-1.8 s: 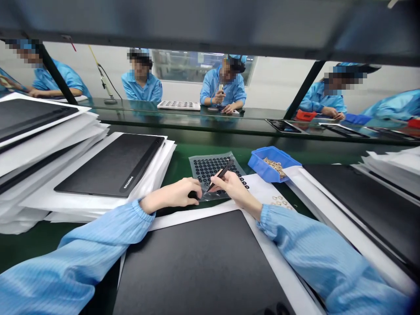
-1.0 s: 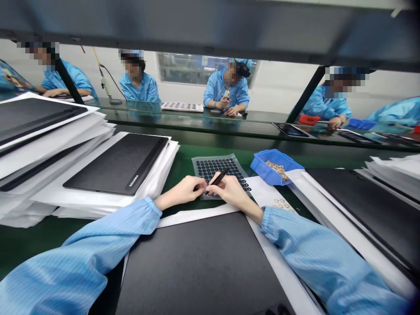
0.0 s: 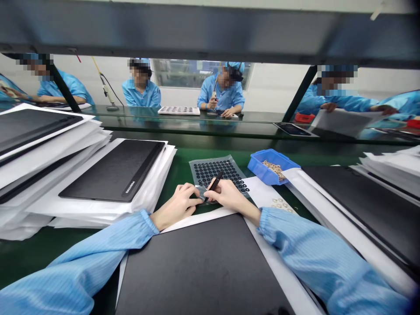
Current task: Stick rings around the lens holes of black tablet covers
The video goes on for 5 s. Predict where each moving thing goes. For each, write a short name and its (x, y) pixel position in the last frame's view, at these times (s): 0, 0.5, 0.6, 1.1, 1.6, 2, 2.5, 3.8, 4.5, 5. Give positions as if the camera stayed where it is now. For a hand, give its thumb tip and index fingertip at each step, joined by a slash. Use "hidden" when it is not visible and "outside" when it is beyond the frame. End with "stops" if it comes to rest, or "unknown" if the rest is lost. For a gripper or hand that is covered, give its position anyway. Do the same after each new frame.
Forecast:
black tweezers: (212, 186) (208, 189) (207, 189) (205, 187) (223, 170) (223, 171) (222, 169) hidden hidden hidden
left hand: (194, 202)/(206, 204) (194, 201)/(204, 205) (194, 201)/(204, 206) (194, 200)/(204, 206) (196, 200)/(203, 205) (199, 197)/(205, 197) (203, 199)/(202, 200) (193, 185)/(191, 174) stops
right hand: (204, 193)/(208, 195) (203, 196)/(208, 197) (203, 196)/(209, 196) (203, 199)/(207, 197) (217, 172)/(220, 179) (215, 171)/(217, 172) (220, 171)/(222, 168) unknown

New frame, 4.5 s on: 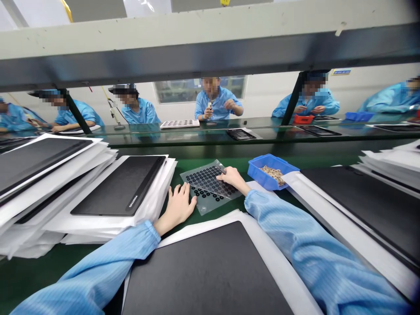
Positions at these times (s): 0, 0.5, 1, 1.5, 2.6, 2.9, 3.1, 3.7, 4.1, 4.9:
black tweezers: hidden hidden (278, 237) (287, 239) (363, 246) (389, 271) (332, 227) (287, 206) (351, 288) outside
black tablet cover: (203, 284) (203, 284) (191, 306) (197, 301) (130, 207) (118, 189) (115, 192) stops
left hand: (194, 196)/(190, 184) (193, 195)/(190, 183) (207, 239)/(211, 217) (221, 234)/(217, 220) unknown
right hand: (218, 176)/(220, 174) (220, 171)/(222, 173) (264, 240)/(295, 261) (273, 246)/(290, 263) (332, 245)/(323, 261) (362, 241)/(345, 268) (306, 216)/(306, 224) (273, 201)/(278, 208) (336, 268)/(330, 283) (344, 303)/outside

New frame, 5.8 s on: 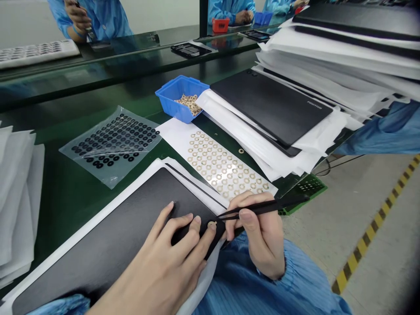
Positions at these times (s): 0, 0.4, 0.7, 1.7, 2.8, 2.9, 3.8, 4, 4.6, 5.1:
black tweezers: (259, 208) (259, 213) (260, 224) (166, 50) (134, 161) (133, 160) (104, 156) (103, 156) (135, 150) (228, 202)
clear sheet of black rings: (112, 144) (112, 144) (112, 144) (112, 144) (112, 144) (111, 144) (112, 141) (113, 141) (106, 151) (103, 148)
black lens ring: hidden hidden hidden hidden hidden hidden hidden hidden (131, 183) (210, 227)
left hand: (208, 256)/(217, 229) (205, 254)/(215, 226) (204, 252)/(209, 229) (93, 184)/(92, 195) (95, 168)/(104, 176) (99, 164)/(107, 166) unknown
right hand: (243, 210)/(238, 211) (237, 215)/(234, 217) (231, 223)/(231, 225) (162, 70)/(163, 77) (133, 164)/(131, 169) (127, 165)/(133, 167) (106, 164)/(110, 168) (104, 165)/(111, 168) (138, 181)/(141, 184) (218, 228)/(216, 230)

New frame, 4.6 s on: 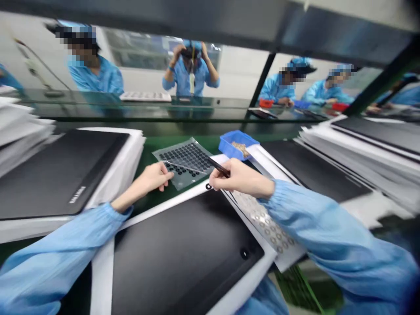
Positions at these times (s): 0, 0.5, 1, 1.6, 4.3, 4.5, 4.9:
black tweezers: (220, 168) (271, 231) (269, 232) (269, 230) (297, 202) (278, 186) (252, 169)
black lens ring: (209, 186) (252, 247) (251, 247) (251, 247) hidden hidden hidden
left hand: (175, 175)/(170, 180) (230, 253)/(243, 254) stops
right hand: (215, 187)/(213, 190) (260, 251)/(259, 251) (261, 253)/(259, 252) (255, 249)/(259, 248) (302, 179)/(279, 199) (266, 178)/(262, 187) (242, 167)/(246, 172)

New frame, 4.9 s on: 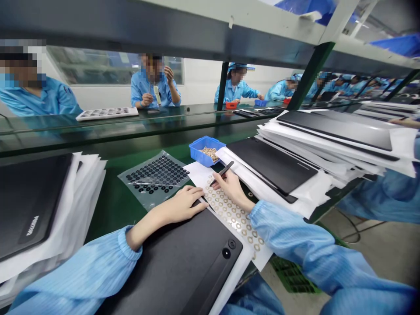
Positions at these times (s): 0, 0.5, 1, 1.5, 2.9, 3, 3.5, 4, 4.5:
black tweezers: (222, 173) (245, 197) (262, 223) (261, 223) (270, 230) (270, 231) (272, 237) (277, 180) (213, 133)
tan adhesive ring: hidden (228, 224) (234, 242) (233, 241) (234, 239) (234, 240) (235, 240) (238, 200) hidden
left hand: (208, 203)/(207, 195) (210, 209)/(211, 198) (222, 268)/(235, 258) (219, 268)/(236, 257) (227, 261)/(232, 253) (226, 264)/(233, 249) (230, 262)/(232, 246) (214, 259)/(219, 247) (133, 198)/(124, 208)
right hand: (212, 173)/(217, 177) (235, 193)/(237, 203) (252, 218)/(252, 227) (250, 220)/(252, 230) (256, 231)/(255, 230) (256, 233)/(255, 232) (251, 235)/(253, 236) (250, 180)/(251, 184) (209, 136)/(207, 135)

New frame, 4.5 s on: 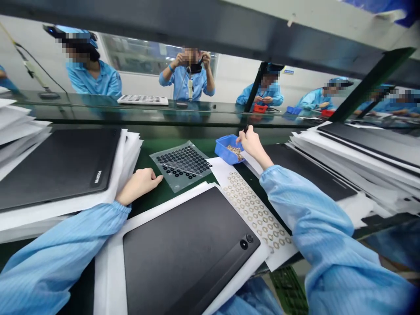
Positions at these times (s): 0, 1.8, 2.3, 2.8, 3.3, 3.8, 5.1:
black tweezers: (245, 132) (188, 169) (174, 163) (173, 165) (199, 158) (264, 220) (296, 231)
black lens ring: hidden hidden hidden hidden (191, 179) (250, 238) (255, 230)
left hand: (162, 177)/(154, 183) (172, 170)/(173, 172) (174, 170)/(175, 171) (175, 173)/(175, 174) (173, 178)/(167, 181) (240, 249)/(244, 252) (235, 246)/(254, 243)
right hand: (240, 134)/(238, 133) (184, 177)/(184, 179) (174, 169)/(172, 174) (175, 170)/(175, 175) (195, 174)/(197, 179) (253, 236)/(255, 239) (272, 220)/(267, 231)

